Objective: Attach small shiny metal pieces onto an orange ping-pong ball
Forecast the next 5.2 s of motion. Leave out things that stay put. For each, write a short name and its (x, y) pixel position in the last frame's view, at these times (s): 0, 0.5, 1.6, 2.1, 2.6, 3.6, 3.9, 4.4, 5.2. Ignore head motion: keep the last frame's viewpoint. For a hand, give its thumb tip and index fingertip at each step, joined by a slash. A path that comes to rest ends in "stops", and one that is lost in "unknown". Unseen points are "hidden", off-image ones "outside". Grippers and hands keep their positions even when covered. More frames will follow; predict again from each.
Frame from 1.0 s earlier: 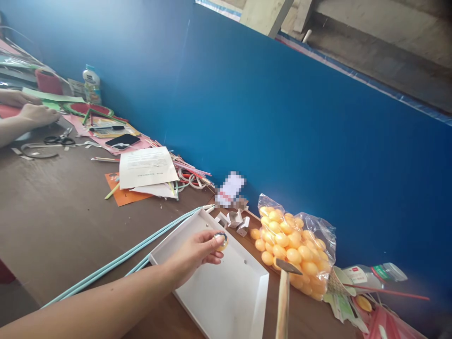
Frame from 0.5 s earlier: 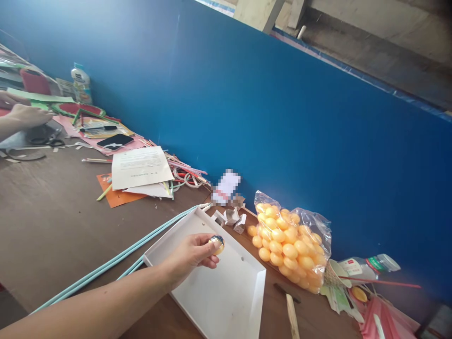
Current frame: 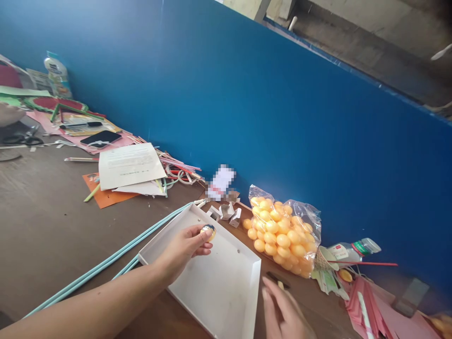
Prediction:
orange ping-pong ball with shiny metal pieces: (208, 234) (202, 223) (216, 240) stops
small shiny metal piece: (238, 251) hidden (221, 247) (222, 246) (220, 246) hidden hidden hidden hidden
left hand: (212, 230)/(214, 234) (204, 220)/(208, 226) (216, 239)/(221, 231) (219, 240)/(222, 234) stops
right hand: (264, 282)/(259, 272) (246, 253)/(238, 253) (226, 250)/(221, 252) stops

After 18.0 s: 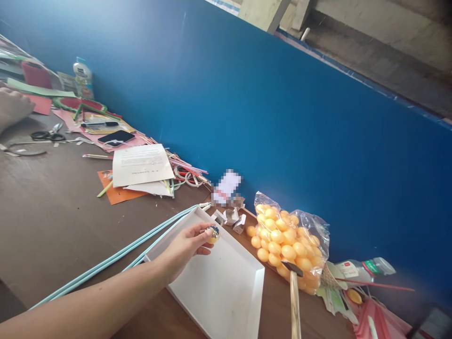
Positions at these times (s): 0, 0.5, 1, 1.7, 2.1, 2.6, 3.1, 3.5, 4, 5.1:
orange ping-pong ball with shiny metal pieces: (212, 234) (212, 234) (196, 213) (197, 213) (206, 220) (216, 239) (215, 239) (218, 242) stops
small shiny metal piece: hidden hidden (204, 224) (211, 227) (215, 228) (223, 242) (221, 242) (224, 247) hidden hidden
left hand: (214, 230)/(217, 227) (214, 227)/(215, 226) (194, 211)/(197, 205) (196, 209)/(200, 204) (202, 215)/(209, 217) (214, 233)/(219, 234) (216, 234)/(220, 233) (216, 237)/(224, 233) stops

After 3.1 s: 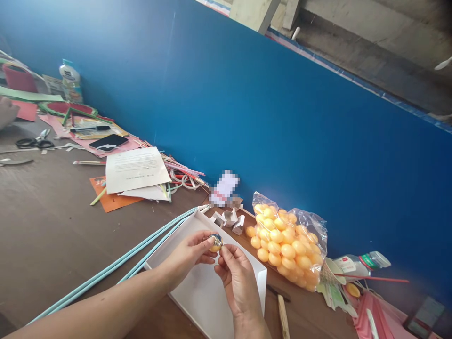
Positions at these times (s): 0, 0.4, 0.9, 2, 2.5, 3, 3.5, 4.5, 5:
left hand: (215, 238)/(219, 236) (216, 241)/(223, 236) (218, 242)/(224, 236) (219, 242)/(223, 237) (219, 242)/(223, 237) (219, 242)/(223, 237) (219, 242)/(224, 237) (220, 242)/(223, 238) (220, 245)/(224, 237)
right hand: (226, 246)/(224, 247) (228, 252)/(228, 253) (226, 253)/(226, 253) (225, 253)/(225, 255) stops

